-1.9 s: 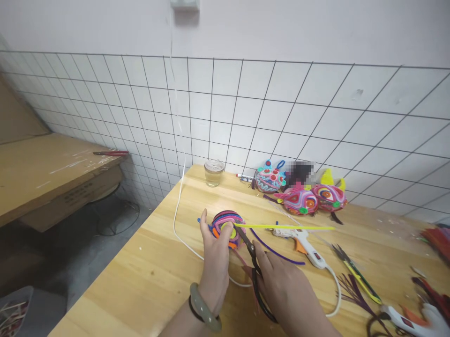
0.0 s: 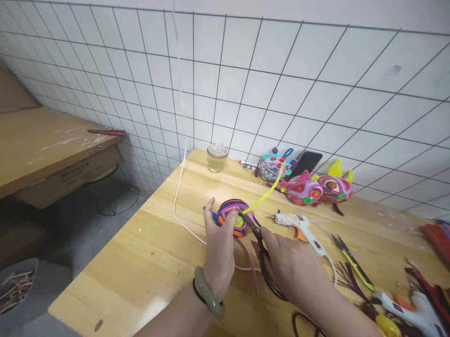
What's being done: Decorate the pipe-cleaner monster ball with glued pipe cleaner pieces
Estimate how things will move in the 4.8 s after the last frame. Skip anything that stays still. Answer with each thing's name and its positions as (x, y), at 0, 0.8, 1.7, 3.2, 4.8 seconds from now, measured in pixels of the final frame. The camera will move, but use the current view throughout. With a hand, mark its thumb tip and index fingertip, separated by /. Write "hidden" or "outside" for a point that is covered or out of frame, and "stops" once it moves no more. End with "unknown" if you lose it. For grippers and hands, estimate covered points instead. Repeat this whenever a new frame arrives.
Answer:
multicolored monster ball with blue horns: (234, 217) (233, 217) (267, 242) (268, 245) (290, 230)
yellow pipe cleaner: (269, 192) (285, 217) stops
large black scissors: (263, 253) (271, 259) (354, 261) stops
left hand: (235, 211)/(214, 199) (233, 210)/(214, 199) (269, 234)/(253, 208) (272, 234)/(250, 203) (283, 253)/(248, 200)
right hand: (265, 241)/(261, 239) (259, 246)/(254, 233) (278, 239)/(269, 219) (280, 240)/(272, 225) (316, 228)/(288, 218)

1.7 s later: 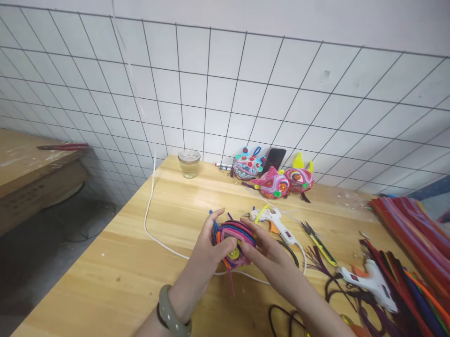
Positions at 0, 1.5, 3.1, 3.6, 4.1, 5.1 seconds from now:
multicolored monster ball with blue horns: (235, 243) (237, 247) (257, 227) (251, 231) (240, 234) (214, 218)
yellow pipe cleaner: (262, 211) (262, 211) (262, 211) (262, 211) (262, 211) (259, 233)
left hand: (235, 236)/(223, 211) (238, 235)/(221, 206) (250, 252)/(216, 203) (260, 271)/(236, 213) (224, 221)/(224, 205) (208, 213)/(203, 195)
right hand: (242, 240)/(238, 220) (247, 239)/(242, 225) (279, 222)/(255, 216) (269, 225)/(243, 221) (256, 239)/(257, 218) (280, 223)/(273, 209)

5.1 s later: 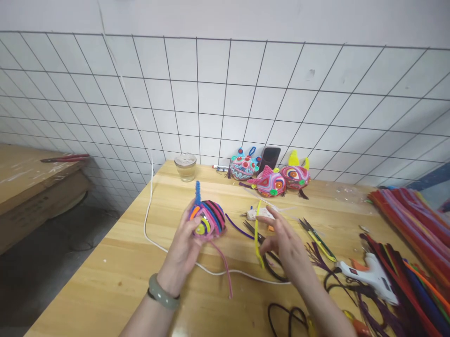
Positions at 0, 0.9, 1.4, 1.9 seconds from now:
multicolored monster ball with blue horns: (209, 220) (184, 211) (189, 212) (203, 218)
yellow pipe cleaner: (257, 232) (243, 222) stops
left hand: (202, 215)/(198, 198) (175, 204)/(181, 198) (181, 206)/(186, 200) (197, 212)/(193, 198)
right hand: (273, 221)/(267, 207) (266, 250)/(261, 257) (286, 232)/(284, 233) (270, 225)/(280, 233)

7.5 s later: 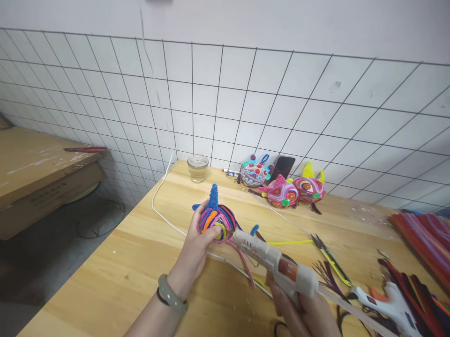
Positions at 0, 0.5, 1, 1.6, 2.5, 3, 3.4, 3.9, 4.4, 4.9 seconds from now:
multicolored monster ball with blue horns: (217, 223) (216, 222) (215, 221) (199, 214) (211, 219) (224, 227) (225, 228) (225, 229) (222, 228) (220, 226)
white glue gun with white cord: (281, 266) (281, 266) (293, 259) (293, 236) (292, 239) stops
dark purple pipe cleaner: (240, 227) (240, 227) (240, 227) (240, 227) (259, 226) (250, 232) (251, 231) (247, 230) (243, 231) (239, 227)
left hand: (220, 224)/(208, 201) (218, 222)/(207, 200) (214, 219)/(205, 200) (199, 211)/(186, 198) (216, 221)/(198, 198) (230, 231)/(214, 204) (233, 234)/(216, 205) (229, 228)/(218, 207) (227, 226)/(216, 209) (223, 223)/(212, 208)
right hand: (273, 286)/(272, 263) (271, 290)/(270, 266) (290, 270)/(295, 297) (288, 243)/(296, 258) (254, 216)/(249, 217) (245, 230)/(243, 237) (244, 227)/(243, 236) (243, 228)/(242, 236) (240, 229)/(237, 238) (241, 229)/(237, 234)

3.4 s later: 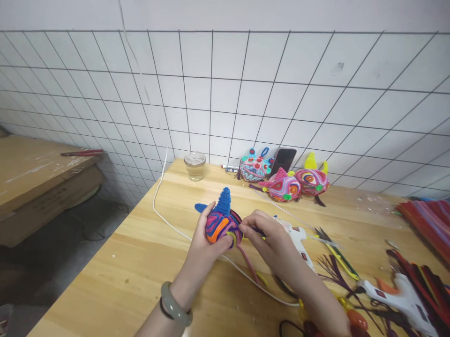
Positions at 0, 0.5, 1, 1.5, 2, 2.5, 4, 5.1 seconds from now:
multicolored monster ball with blue horns: (224, 227) (223, 229) (220, 228) (219, 226) (219, 227) (218, 227) (216, 225) (215, 225)
dark purple pipe cleaner: (250, 230) (246, 229) (242, 231) (237, 227) (238, 227) (232, 227) (228, 230) (222, 227)
left hand: (232, 234)/(214, 204) (227, 228)/(215, 206) (225, 226)/(213, 209) (221, 223)/(209, 208) (223, 226)/(211, 208) (220, 225)/(208, 209) (214, 222)/(205, 208) (207, 220)/(208, 213)
right hand: (243, 226)/(242, 235) (242, 227)/(241, 236) (238, 229)/(236, 238) (240, 228)/(236, 234) (240, 227)/(234, 234) (236, 228)/(231, 232) (234, 234)/(227, 233) (231, 240)/(218, 232)

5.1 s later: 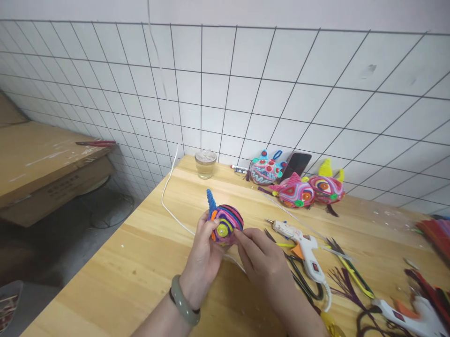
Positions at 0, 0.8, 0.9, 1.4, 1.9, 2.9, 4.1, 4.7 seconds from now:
multicolored monster ball with blue horns: (226, 225) (231, 229) (233, 230) (234, 233) (234, 234) (234, 231) (232, 226) (231, 226)
dark purple pipe cleaner: (234, 227) (252, 252) (254, 253) (258, 256) (259, 257) (258, 256) (261, 266) (261, 266)
left hand: (220, 219)/(220, 212) (234, 227)/(222, 211) (237, 228)/(224, 212) (241, 234)/(227, 212) (241, 235)/(229, 213) (236, 229)/(227, 213) (236, 226)/(224, 211) (236, 225)/(222, 213)
right hand: (243, 242)/(230, 233) (247, 231)/(246, 233) (248, 228)/(246, 233) (246, 228)/(249, 236) (247, 229)/(249, 235) (251, 223)/(251, 232) (241, 232)/(247, 244) (238, 234)/(242, 244)

